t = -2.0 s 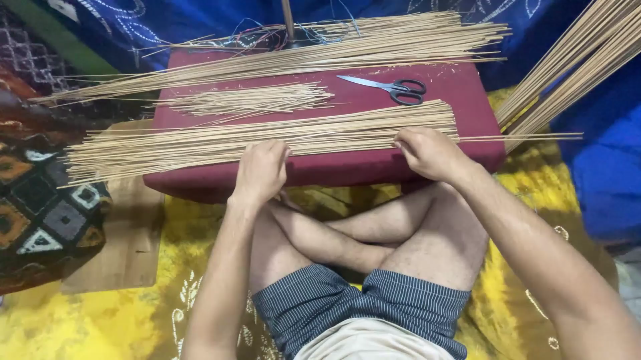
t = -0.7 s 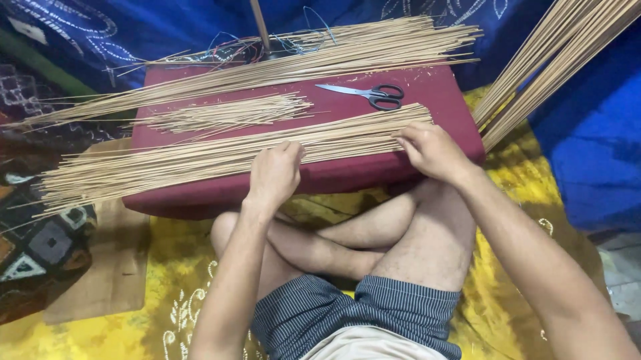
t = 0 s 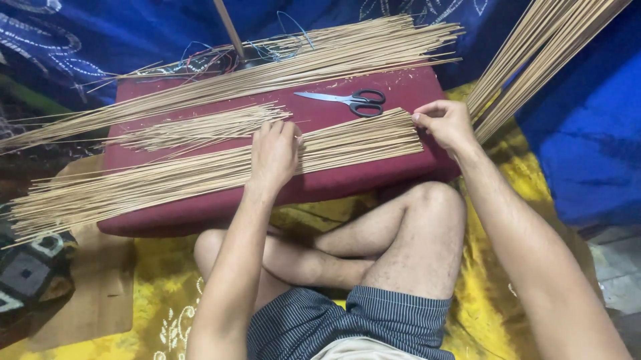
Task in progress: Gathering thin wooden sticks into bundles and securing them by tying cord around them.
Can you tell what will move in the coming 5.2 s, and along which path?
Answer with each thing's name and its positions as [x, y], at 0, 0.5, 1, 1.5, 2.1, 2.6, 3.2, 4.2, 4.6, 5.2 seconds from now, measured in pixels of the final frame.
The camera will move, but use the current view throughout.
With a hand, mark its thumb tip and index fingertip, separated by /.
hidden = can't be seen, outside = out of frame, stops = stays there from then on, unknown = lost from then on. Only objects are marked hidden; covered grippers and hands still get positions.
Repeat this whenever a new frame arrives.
left hand: [299, 142]/[296, 138] [292, 143]/[290, 139] [273, 151]/[271, 141] [273, 151]/[271, 144] [273, 152]/[271, 145] [272, 151]/[270, 145] [273, 151]/[270, 145] [242, 156]/[238, 149] stops
right hand: [416, 119]/[418, 111] [427, 114]/[422, 108] [392, 149]/[411, 115] [393, 151]/[414, 118] [396, 169]/[423, 122] [393, 172]/[420, 121] [395, 178]/[421, 122] [313, 116]/[313, 110] [268, 92]/[269, 90] [259, 82]/[262, 86]

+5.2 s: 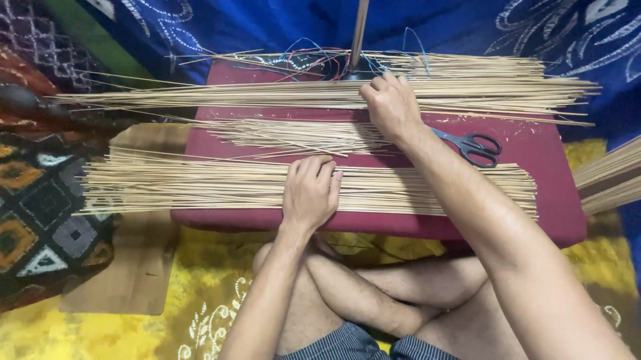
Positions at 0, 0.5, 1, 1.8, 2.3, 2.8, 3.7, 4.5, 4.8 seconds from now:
long thin wooden stick: [335, 108] [369, 131] [351, 181] [309, 209] [291, 205] [293, 179] [297, 178] [302, 194] [307, 203]
left hand: [341, 172]/[336, 163] [339, 175]/[338, 173] [379, 186]/[385, 182] [400, 207]/[403, 205] [391, 204]/[393, 202] [394, 179]/[394, 174] [387, 178]/[382, 175] [400, 198]/[402, 196] [394, 204]/[393, 209]
right hand: [366, 92]/[367, 96] [394, 135]/[395, 138] [400, 191]/[404, 192] [438, 211]/[437, 207] [457, 208]/[454, 204] [517, 183]/[514, 179] [514, 188]/[513, 184] [534, 191]/[549, 179] [531, 194]/[552, 177]

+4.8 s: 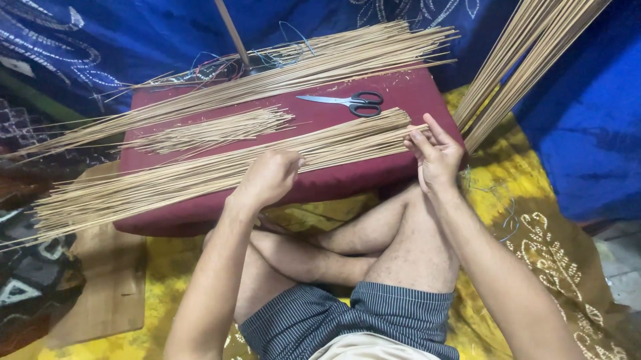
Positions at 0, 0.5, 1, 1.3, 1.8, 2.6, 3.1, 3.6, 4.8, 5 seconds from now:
long thin wooden stick: [220, 187] [219, 196] [223, 204] [228, 209] [240, 197] [288, 190] [315, 185] [319, 188] [315, 175] [311, 175]
left hand: [293, 168]/[295, 173] [300, 173]/[297, 186] [322, 186]/[323, 185] [327, 183]/[329, 186] [292, 191]/[302, 192] [282, 193]/[292, 197] [292, 189]/[293, 187] [297, 192]/[303, 193] [269, 165]/[256, 152] [279, 152]/[274, 138]
right hand: [415, 133]/[429, 115] [420, 138]/[429, 122] [361, 167]/[354, 156] [358, 177]/[352, 178] [363, 183]/[361, 174] [363, 193]/[364, 190] [362, 193]/[360, 196] [331, 196]/[328, 198] [330, 182]/[324, 185] [326, 184]/[321, 187]

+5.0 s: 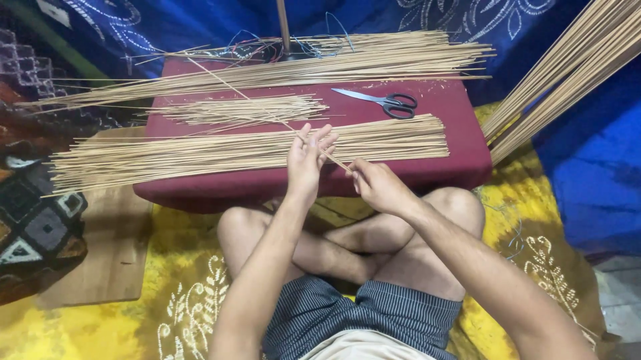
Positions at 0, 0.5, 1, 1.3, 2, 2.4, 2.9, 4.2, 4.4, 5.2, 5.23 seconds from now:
black-handled scissors: [382, 101] [382, 101] [382, 95] [364, 110] [336, 126] [335, 127] [336, 130] [330, 136] [318, 146] [381, 99] [381, 99]
long thin wooden stick: [340, 165] [333, 163] [335, 162] [339, 164] [335, 161] [336, 162] [336, 162] [339, 168] [406, 232] [389, 228] [389, 227]
left hand: [311, 139]/[307, 124] [306, 139]/[314, 134] [315, 143]/[325, 138] [316, 140]/[326, 135] [321, 141]/[331, 133] [321, 140]/[332, 134] [320, 140]/[333, 135] [323, 141]/[335, 144] [341, 141]/[353, 153] [327, 142]/[337, 140] [327, 141]/[337, 139]
right hand: [356, 176]/[349, 178] [385, 117]/[383, 116] [397, 110]/[404, 98] [370, 138]/[388, 119] [351, 137]/[368, 122] [352, 136]/[364, 116] [353, 138]/[366, 122] [352, 140]/[360, 125] [337, 153]/[341, 132] [406, 109]/[402, 97] [406, 107]/[404, 98]

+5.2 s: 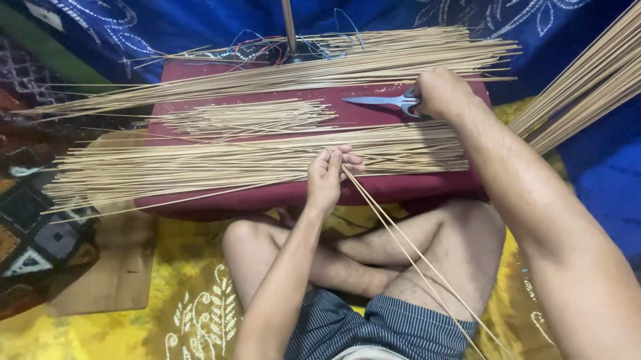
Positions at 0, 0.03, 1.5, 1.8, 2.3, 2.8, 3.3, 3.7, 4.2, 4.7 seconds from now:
long thin wooden stick: [406, 245] [406, 245] [426, 192] [450, 178] [401, 165] [349, 164] [272, 156] [260, 151] hidden hidden
left hand: [338, 152]/[348, 149] [337, 151]/[348, 148] [221, 139]/[231, 129] [298, 163]/[295, 167] [282, 179]/[292, 177] [341, 179]/[342, 174] [278, 159]/[285, 154] [281, 152]/[284, 146] [308, 179]/[295, 133] [301, 185]/[293, 137]
right hand: [423, 113]/[419, 100] [423, 111]/[420, 100] [377, 183]/[376, 193] [374, 172]/[369, 175] [407, 169]/[401, 170] [378, 177]/[371, 175] [451, 146]/[443, 139] [446, 136]/[444, 130] [407, 170]/[414, 129] [386, 177]/[393, 122]

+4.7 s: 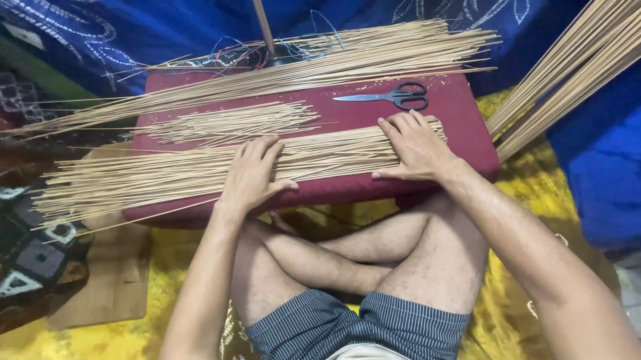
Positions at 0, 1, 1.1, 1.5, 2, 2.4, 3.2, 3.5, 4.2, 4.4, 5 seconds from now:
left hand: [293, 188]/[282, 142] [255, 152]/[232, 158] [251, 149]/[230, 157] [248, 146]/[229, 154] [270, 184]/[262, 156] [331, 171]/[334, 140] [336, 169]/[334, 135] stops
right hand: [377, 176]/[381, 120] [381, 171]/[380, 133] [381, 171]/[380, 133] [382, 172]/[382, 134] [386, 169]/[388, 132] [392, 159]/[397, 119] [439, 140]/[442, 123] [427, 145]/[431, 144] [447, 138]/[447, 134] [447, 141]/[447, 133] [433, 143]/[435, 138]

